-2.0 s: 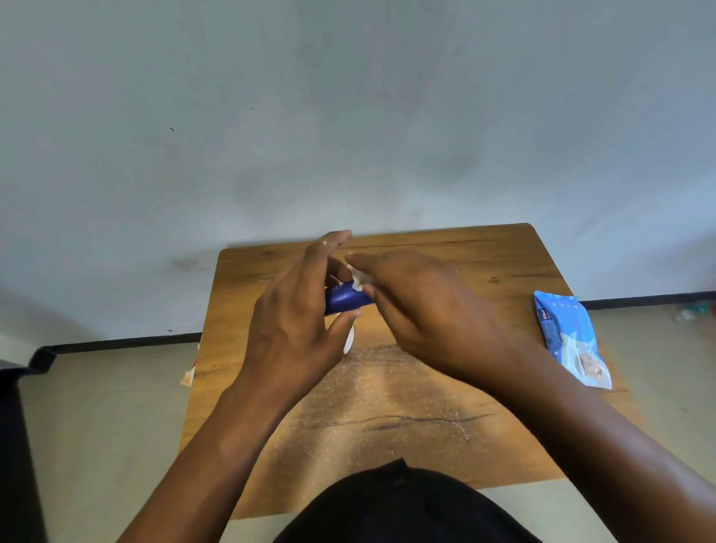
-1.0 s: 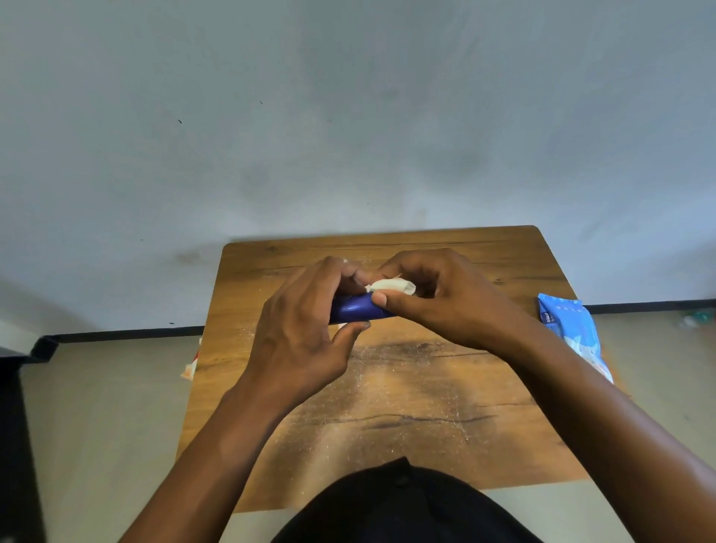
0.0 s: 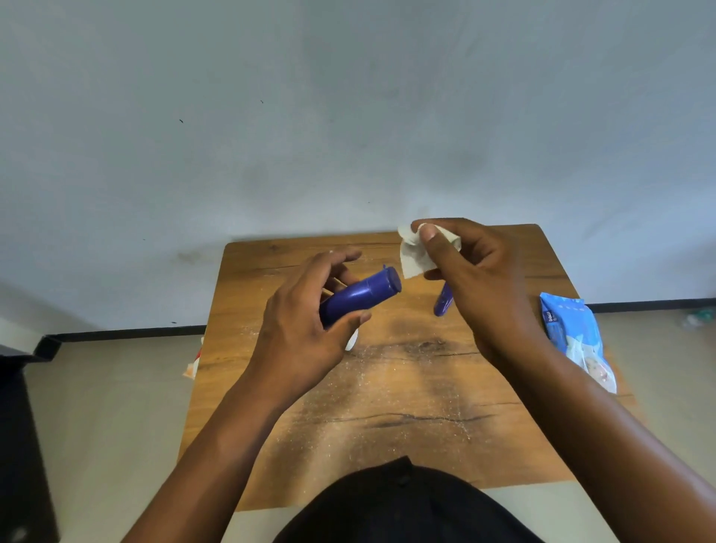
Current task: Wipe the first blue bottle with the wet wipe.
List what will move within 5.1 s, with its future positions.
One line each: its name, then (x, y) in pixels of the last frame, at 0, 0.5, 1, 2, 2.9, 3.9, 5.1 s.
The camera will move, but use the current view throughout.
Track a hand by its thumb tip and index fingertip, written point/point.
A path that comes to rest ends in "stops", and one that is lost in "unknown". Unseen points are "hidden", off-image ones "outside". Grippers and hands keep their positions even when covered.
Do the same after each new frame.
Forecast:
blue plastic bottle: (357, 298) (354, 289) (371, 304) (365, 311) (356, 302) (346, 327) (352, 321)
white wet wipe: (421, 252) (374, 281) (376, 251) (385, 253) (394, 258) (404, 303) (418, 321)
left hand: (369, 317)/(357, 252) (342, 275)/(333, 236) (367, 282)/(354, 240) (386, 292)/(365, 241) (375, 317)/(365, 259) (361, 340)/(375, 293) (363, 345)/(389, 302)
right hand: (433, 228)/(419, 224) (384, 280)/(370, 261) (373, 256)/(376, 225) (382, 254)/(387, 235) (413, 246)/(406, 240) (402, 324)/(395, 292) (404, 347)/(401, 313)

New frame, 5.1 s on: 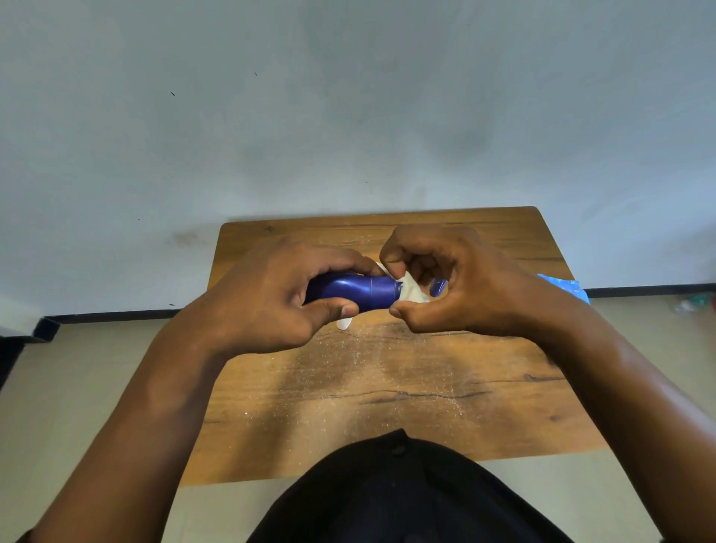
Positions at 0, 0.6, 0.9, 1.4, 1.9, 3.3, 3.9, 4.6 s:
blue plastic bottle: (345, 291) (334, 275) (339, 280) (338, 278) (348, 264) (280, 235) (318, 256) (320, 255)
white wet wipe: (411, 290) (385, 250) (384, 254) (402, 261) (422, 236) (356, 254) (358, 236) (385, 240)
left hand: (355, 314)/(382, 273) (342, 287)/(366, 255) (348, 302)/(369, 259) (349, 288)/(369, 255) (363, 278)/(368, 225) (247, 227)/(259, 222) (294, 246)/(304, 243) (287, 227)/(300, 217)
right hand: (396, 316)/(394, 282) (395, 288)/(381, 281) (401, 250)/(393, 224) (395, 285)/(379, 241) (440, 201)/(422, 211) (384, 259)/(379, 238) (364, 243)/(363, 230) (391, 236)/(390, 223)

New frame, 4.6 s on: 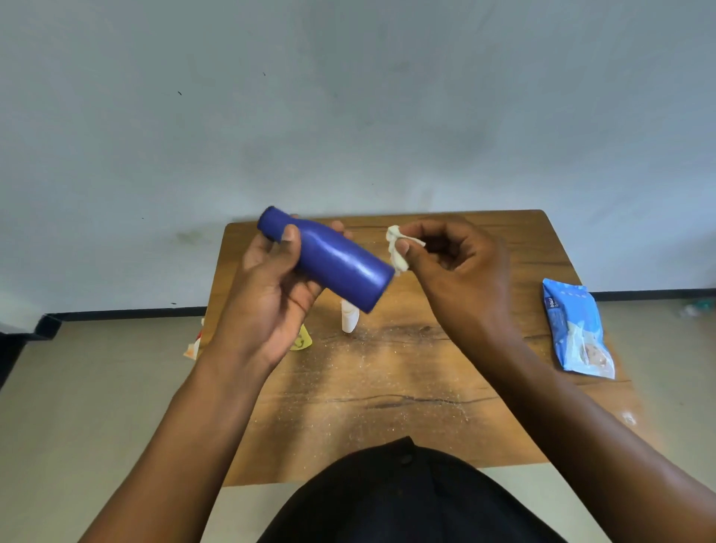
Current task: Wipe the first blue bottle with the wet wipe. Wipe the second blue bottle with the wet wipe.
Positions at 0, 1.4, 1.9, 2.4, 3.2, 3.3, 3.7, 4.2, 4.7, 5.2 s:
blue plastic bottle: (330, 260) (391, 259) (400, 295) (409, 299) stops
blue plastic bottle: (447, 282) (447, 282) (447, 282) (447, 282) (456, 275) (467, 270) (444, 267) (366, 270) (316, 284) (323, 273)
white wet wipe: (398, 247) (466, 284) (475, 299) (476, 295) (507, 294) (516, 288) (497, 259) (384, 243) (317, 258) (326, 247)
left hand: (299, 232)/(311, 221) (397, 258)/(397, 239) (411, 296)/(408, 277) (445, 298)/(422, 273) (473, 264)/(472, 252) (484, 256)/(483, 244) (449, 259)/(443, 233) (356, 284)/(346, 241) (308, 296)/(305, 255) (295, 302)/(299, 253)
right hand: (405, 243)/(404, 230) (473, 275)/(466, 267) (484, 289)/(478, 279) (483, 287)/(478, 278) (513, 285)/(511, 278) (523, 278)/(520, 271) (505, 252)/(501, 237) (395, 240)/(389, 222) (331, 257)/(311, 237) (341, 235)/(320, 234)

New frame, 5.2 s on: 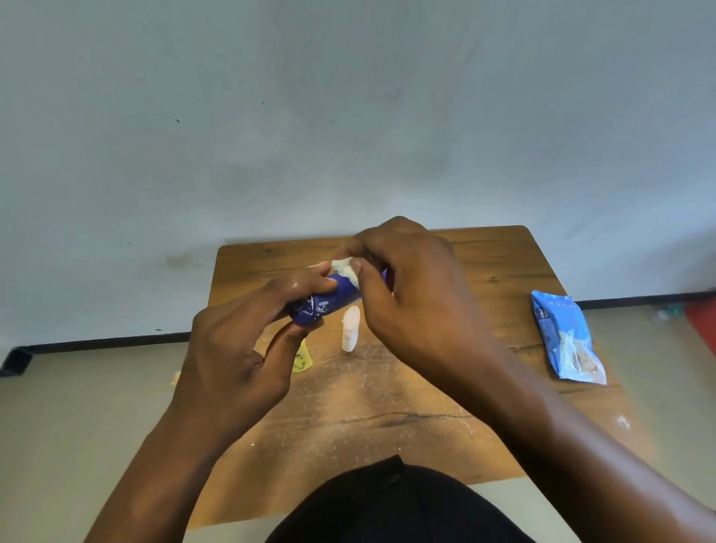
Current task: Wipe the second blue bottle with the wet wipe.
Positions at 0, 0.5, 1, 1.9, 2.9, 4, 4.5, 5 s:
blue plastic bottle: (333, 293) (340, 270) (356, 267) (385, 265) (390, 263) (369, 311) (363, 337) (373, 329)
white wet wipe: (346, 269) (366, 252) (405, 246) (348, 273) (428, 240) (394, 274) (378, 269) (349, 288)
left hand: (318, 323)/(322, 275) (307, 293)/(287, 257) (308, 288)/(288, 260) (318, 265)/(326, 289) (333, 263)/(353, 295) (335, 293)/(319, 322) (354, 322)/(342, 299) (353, 307)/(347, 269)
right hand: (360, 256)/(339, 257) (384, 253)/(375, 233) (420, 246)/(413, 230) (372, 282)/(362, 262) (448, 253)/(440, 229) (402, 261)/(388, 251) (399, 256)/(390, 252) (371, 290)/(355, 287)

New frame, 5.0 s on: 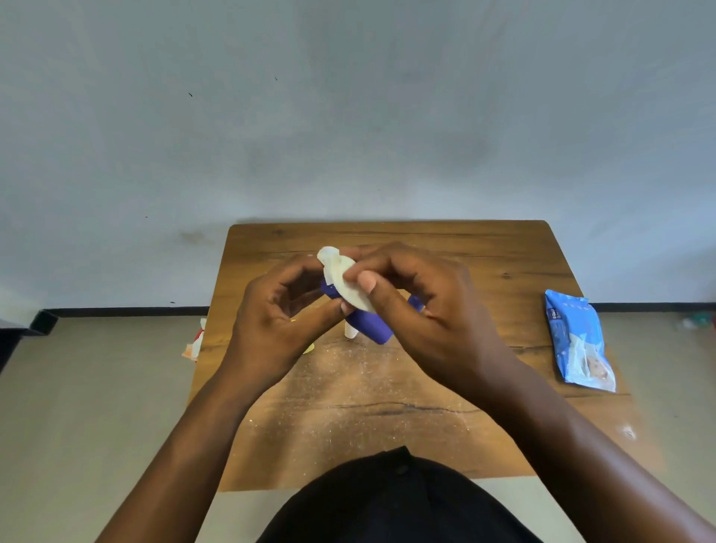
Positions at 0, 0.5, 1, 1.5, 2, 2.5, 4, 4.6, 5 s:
blue plastic bottle: (365, 321) (365, 318) (365, 300) (366, 303) (369, 303) (389, 316) (352, 314) (353, 311) (365, 303)
white wet wipe: (343, 278) (356, 246) (396, 212) (410, 222) (430, 253) (400, 252) (403, 292) (410, 287) (438, 300)
left hand: (348, 297)/(344, 258) (383, 296)/(324, 208) (409, 329)/(370, 246) (402, 336)/(380, 284) (405, 335)/(383, 281) (427, 345)/(410, 271) (382, 347)/(363, 274) (386, 345)/(362, 271) (375, 334)/(373, 275)
right hand: (366, 281)/(350, 277) (347, 290)/(345, 260) (379, 262)/(384, 224) (441, 218)/(414, 223) (438, 219)/(414, 225) (413, 240)/(404, 236) (412, 285)/(392, 269) (415, 294)/(407, 271) (423, 328)/(426, 282)

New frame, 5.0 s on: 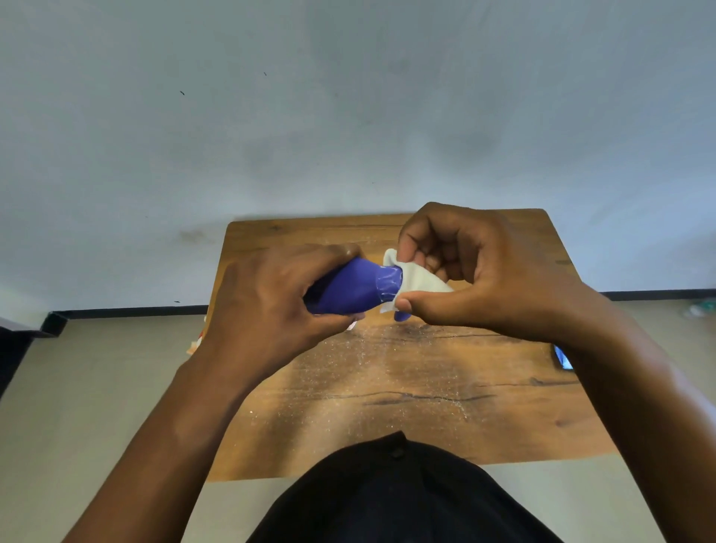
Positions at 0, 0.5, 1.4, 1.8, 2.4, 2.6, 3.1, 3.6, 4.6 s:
blue plastic bottle: (349, 288) (355, 298) (342, 286) (334, 276) (340, 288) (351, 282) (336, 307) (348, 289) (350, 268)
white wet wipe: (415, 280) (419, 293) (410, 282) (386, 257) (406, 271) (405, 266) (360, 277) (417, 223) (378, 198)
left hand: (360, 318)/(356, 260) (369, 335)/(372, 271) (355, 329)/(357, 261) (354, 317)/(348, 249) (369, 330)/(365, 265) (370, 316)/(366, 253) (379, 335)/(384, 303) (378, 305)/(371, 282) (357, 240)/(383, 254)
right hand: (401, 308)/(403, 264) (405, 321)/(413, 288) (390, 310)/(401, 274) (379, 278)/(371, 239) (386, 296)/(374, 253) (388, 275)/(397, 260) (392, 296)/(386, 281) (438, 209)/(425, 197) (400, 255)/(395, 203)

